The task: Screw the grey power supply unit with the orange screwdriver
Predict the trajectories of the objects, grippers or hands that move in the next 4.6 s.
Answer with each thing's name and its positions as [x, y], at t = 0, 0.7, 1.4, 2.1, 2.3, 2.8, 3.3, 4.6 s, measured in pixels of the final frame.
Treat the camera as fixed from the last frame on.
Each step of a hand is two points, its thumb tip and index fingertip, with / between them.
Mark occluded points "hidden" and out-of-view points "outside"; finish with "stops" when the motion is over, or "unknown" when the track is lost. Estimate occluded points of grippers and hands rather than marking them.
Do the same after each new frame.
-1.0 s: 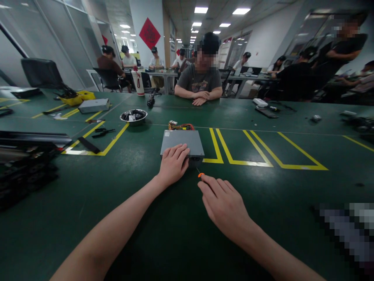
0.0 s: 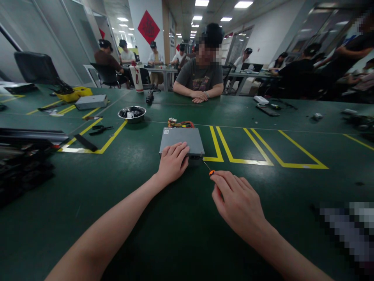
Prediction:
orange and black screwdriver: [213, 174] [211, 182] [210, 180] [212, 180] [210, 176] [210, 178] [207, 177] [208, 181]
right hand: [217, 186]/[211, 178] [205, 192]/[208, 176] [205, 192]/[209, 178] [204, 193]/[212, 179] [216, 194]/[210, 181] [215, 194]/[207, 183] [218, 199]/[201, 188] [216, 199]/[203, 191]

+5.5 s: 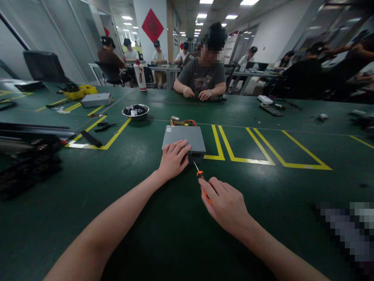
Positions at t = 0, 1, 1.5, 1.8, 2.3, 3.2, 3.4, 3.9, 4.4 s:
right hand: [206, 191]/[199, 181] [195, 190]/[205, 180] [194, 191]/[203, 179] [199, 193]/[192, 188] [200, 193]/[195, 185] [201, 188]/[200, 179] [200, 192]/[194, 180] [197, 192]/[196, 178] [195, 191]/[203, 178]

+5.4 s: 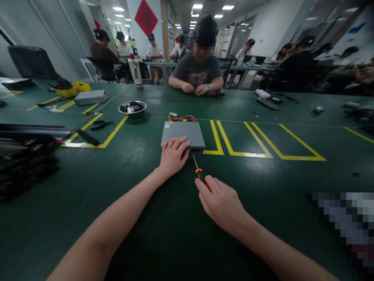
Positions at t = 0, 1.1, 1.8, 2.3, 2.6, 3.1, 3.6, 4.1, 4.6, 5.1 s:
orange and black screwdriver: [200, 175] [209, 174] [208, 174] [208, 174] [208, 173] [208, 171] [211, 172] [208, 175] [206, 176] [211, 172]
right hand: [203, 192]/[195, 181] [211, 187]/[204, 178] [209, 187]/[203, 179] [210, 187]/[204, 179] [202, 188]/[204, 176] [205, 187]/[207, 173] [211, 185]/[209, 174] [208, 191]/[203, 183] [208, 194]/[201, 184] [220, 188]/[210, 182]

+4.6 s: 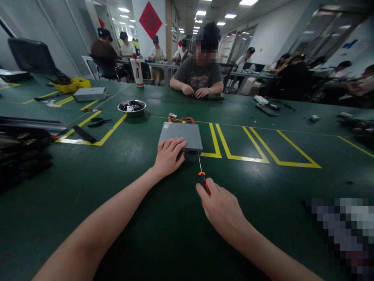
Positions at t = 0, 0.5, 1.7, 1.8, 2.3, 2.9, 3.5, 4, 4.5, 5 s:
orange and black screwdriver: [203, 178] [209, 175] [207, 175] [207, 172] [207, 174] [208, 171] [208, 172] stops
right hand: [205, 197]/[198, 186] [217, 191]/[207, 184] [211, 189]/[203, 180] [204, 189]/[205, 173] [204, 192]/[203, 180] [207, 187]/[206, 174] [209, 187]/[207, 176] [208, 190]/[204, 177] [204, 186]/[209, 174] [205, 187]/[208, 174]

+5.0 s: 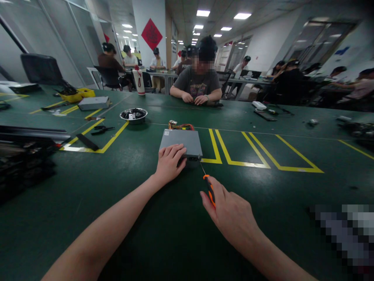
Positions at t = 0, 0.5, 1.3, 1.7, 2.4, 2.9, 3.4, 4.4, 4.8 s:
orange and black screwdriver: [208, 182] [207, 180] [197, 180] [198, 179] [196, 180] [196, 176] [194, 177] stops
right hand: [205, 194]/[208, 180] [209, 194]/[205, 184] [201, 195]/[195, 187] [202, 193]/[195, 185] [192, 196]/[193, 183] [193, 194]/[195, 181] [193, 195]/[193, 186] [200, 195]/[191, 186] [193, 195]/[195, 182]

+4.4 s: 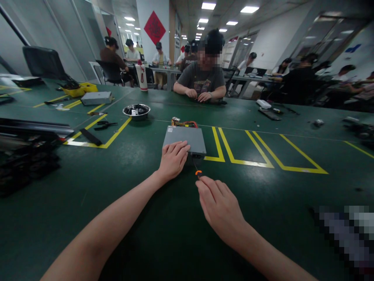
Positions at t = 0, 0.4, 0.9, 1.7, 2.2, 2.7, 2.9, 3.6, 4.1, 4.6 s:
right hand: [204, 192]/[195, 183] [197, 192]/[199, 179] [201, 189]/[198, 179] [197, 191]/[198, 178] [198, 190]/[202, 174] [199, 188]/[201, 175] [203, 190]/[196, 183] [198, 193]/[196, 182] [200, 189]/[200, 176] [201, 189]/[204, 179]

